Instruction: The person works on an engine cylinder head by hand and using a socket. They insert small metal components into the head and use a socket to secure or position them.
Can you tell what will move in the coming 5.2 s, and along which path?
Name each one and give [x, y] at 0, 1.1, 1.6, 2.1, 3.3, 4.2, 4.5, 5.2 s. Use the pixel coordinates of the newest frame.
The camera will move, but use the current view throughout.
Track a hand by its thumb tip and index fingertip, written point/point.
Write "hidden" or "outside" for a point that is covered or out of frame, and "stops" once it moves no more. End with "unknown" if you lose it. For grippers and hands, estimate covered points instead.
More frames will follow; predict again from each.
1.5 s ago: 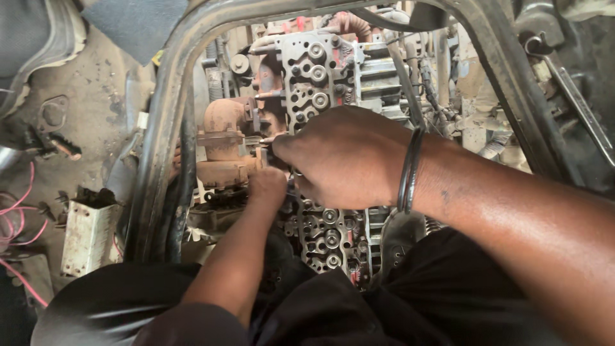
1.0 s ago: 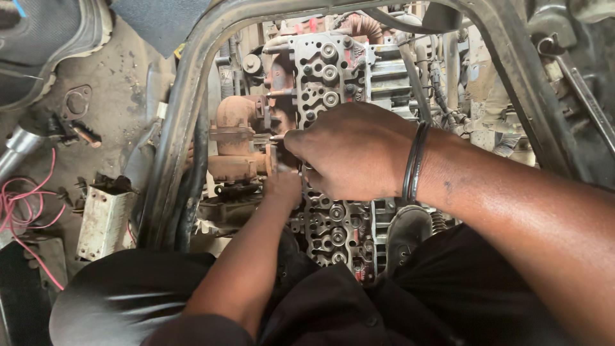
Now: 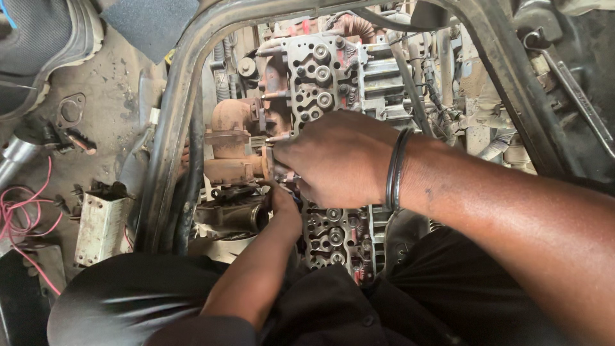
chrome socket with blue band: hidden hidden [314, 123] [300, 113] hidden hidden hidden hidden
left hand: [280, 213]/[272, 209] [288, 141]/[274, 130] [301, 121]/[308, 112] [280, 109]/[295, 104] [202, 63]/[297, 69] [109, 43]/[250, 22] [92, 46]/[246, 24] [284, 126]/[311, 107]
right hand: [313, 182]/[309, 170] [326, 158]/[331, 141] [306, 145]/[304, 113] [309, 129]/[298, 97] [295, 173]/[275, 130] [311, 173]/[241, 112] [308, 160]/[253, 86] [277, 188]/[248, 160]

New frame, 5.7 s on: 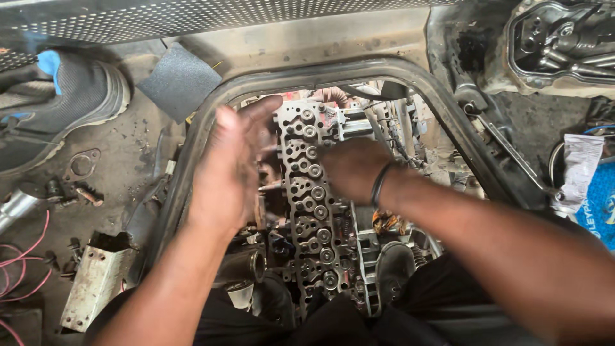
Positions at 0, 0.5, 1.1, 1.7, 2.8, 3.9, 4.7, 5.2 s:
chrome socket with blue band: hidden hidden hidden hidden [318, 164] [292, 145] [300, 157] [299, 146]
left hand: [233, 116]/[274, 103] [317, 185]/[304, 157] [308, 202]/[295, 168] [311, 204]/[299, 171] [305, 162]/[309, 163] [277, 125]/[280, 149] [296, 138]/[302, 152] [287, 132]/[298, 145]
right hand: [339, 168]/[309, 139] [337, 164]/[317, 141] [341, 164]/[329, 154] [334, 174]/[328, 164] [306, 180]/[289, 136] [302, 151]/[312, 147] [315, 162]/[313, 152] [319, 144]/[314, 139]

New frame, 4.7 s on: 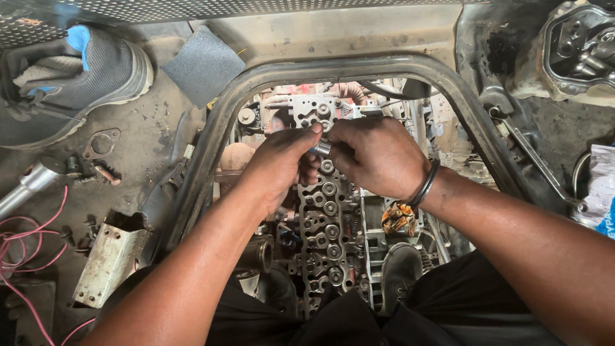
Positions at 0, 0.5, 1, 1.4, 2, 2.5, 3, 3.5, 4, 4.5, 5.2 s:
chrome socket with blue band: [321, 148] [320, 137] [316, 133] [324, 126] [326, 144] [323, 140] [323, 142] [326, 136] [323, 141] [326, 139] [343, 135]
left hand: [318, 130]/[322, 144] [309, 123]/[318, 137] [305, 119]/[317, 139] [322, 132]/[321, 133] [327, 139]/[334, 139] [337, 150]/[327, 142] [329, 158]/[316, 135] [322, 149]/[319, 123] [333, 153]/[326, 129] [333, 149]/[328, 129] [337, 149]/[334, 122]
right hand: [336, 154]/[335, 144] [342, 136]/[337, 131] [328, 142]/[327, 133] [335, 131]/[334, 128] [335, 138]/[336, 135] [334, 139]/[336, 140] [335, 136]/[337, 138] [353, 126]/[346, 117] [338, 134]/[338, 123] [346, 147]/[335, 135] [341, 155]/[335, 136]

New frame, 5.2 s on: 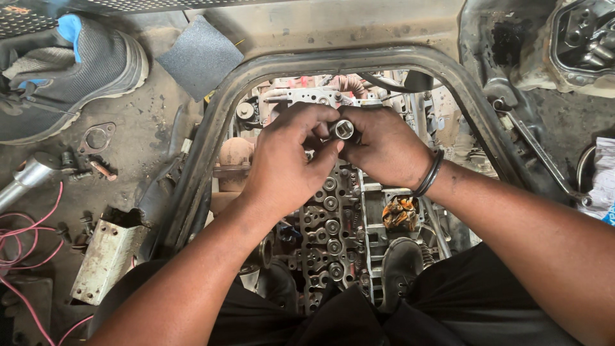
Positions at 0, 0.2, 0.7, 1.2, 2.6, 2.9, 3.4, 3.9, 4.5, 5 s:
chrome socket with blue band: [343, 129] [342, 127] [346, 135] [347, 137] [342, 132] [345, 122] [352, 119] [333, 123] [328, 121] [333, 122]
left hand: [337, 143]/[335, 115] [335, 140]/[334, 114] [343, 148]/[337, 122] [348, 152]/[339, 127] [337, 143]/[334, 119] [337, 145]/[339, 123] [331, 145]/[342, 117] [327, 146]/[324, 123] [303, 107]/[313, 115] [282, 91]/[299, 94]
right hand: [341, 149]/[335, 130] [340, 149]/[335, 130] [341, 155]/[333, 135] [340, 156]/[329, 133] [354, 136]/[344, 118] [350, 132]/[344, 117] [340, 135]/[342, 112] [339, 142]/[337, 119] [332, 132]/[331, 117] [339, 122]/[339, 116]

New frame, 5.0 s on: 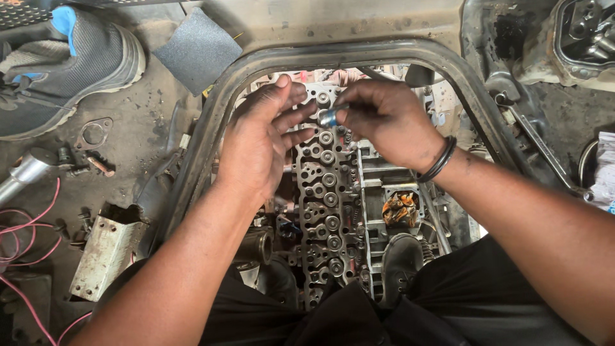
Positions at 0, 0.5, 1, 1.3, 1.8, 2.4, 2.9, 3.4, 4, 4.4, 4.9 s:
chrome socket with blue band: [332, 117] [326, 132] [331, 129] [329, 134] hidden hidden hidden hidden hidden hidden [336, 165]
left hand: [279, 85]/[297, 88] [277, 84]/[303, 81] [264, 80]/[306, 76] [266, 80]/[307, 85] [332, 174]/[317, 147] [329, 198]/[317, 165] [331, 200]/[319, 170] [336, 203]/[322, 174] [332, 200]/[319, 171] [352, 181]/[337, 179] [289, 102]/[316, 130]
right hand: [339, 117]/[338, 111] [331, 134]/[327, 127] [337, 131]/[330, 126] [330, 138]/[321, 129] [350, 181]/[345, 146] [346, 187]/[352, 165] [347, 188]/[351, 166] [346, 193]/[343, 168] [344, 192]/[341, 168] [336, 191]/[349, 182] [329, 179]/[344, 166]

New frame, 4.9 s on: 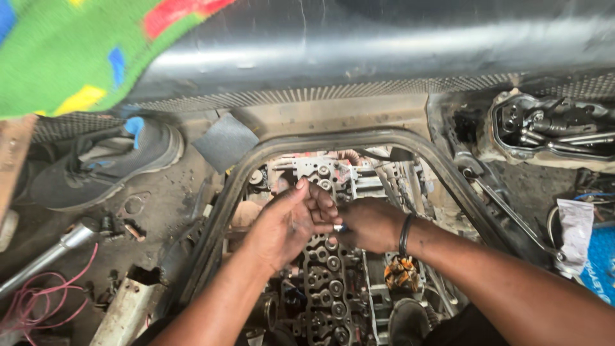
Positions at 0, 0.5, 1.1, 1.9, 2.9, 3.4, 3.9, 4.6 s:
chrome socket with blue band: [339, 228] [339, 224] [333, 216] [324, 204] hidden hidden [345, 213] [342, 204]
left hand: [301, 181]/[323, 201] [290, 175]/[326, 194] [293, 176]/[306, 186] [284, 169]/[304, 182] [317, 187]/[338, 202] [333, 204]/[321, 202] [328, 206]/[321, 203] [327, 199]/[331, 197]
right hand: [334, 241]/[347, 229] [338, 237]/[350, 228] [338, 230]/[337, 213] [341, 214]/[333, 189] [340, 237]/[351, 229] [345, 236]/[344, 220] [340, 227]/[342, 211] [333, 220]/[326, 193]

